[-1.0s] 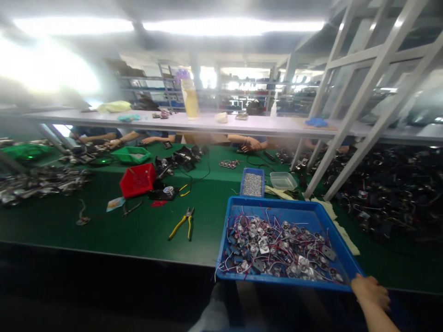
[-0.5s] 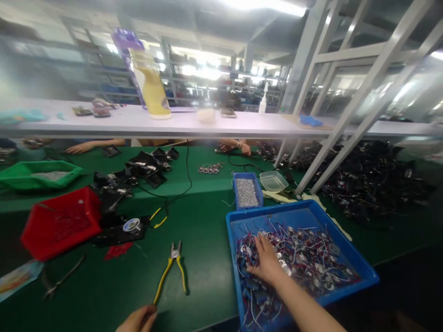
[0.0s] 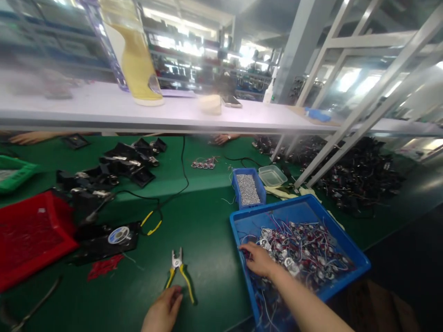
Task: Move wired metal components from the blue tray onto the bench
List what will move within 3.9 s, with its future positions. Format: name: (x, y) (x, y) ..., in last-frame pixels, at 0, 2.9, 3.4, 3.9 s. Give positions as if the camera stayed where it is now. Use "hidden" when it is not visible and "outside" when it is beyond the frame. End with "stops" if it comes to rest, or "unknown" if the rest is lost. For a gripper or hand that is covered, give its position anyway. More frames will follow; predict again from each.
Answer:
yellow-handled pliers: (177, 272) hidden outside outside

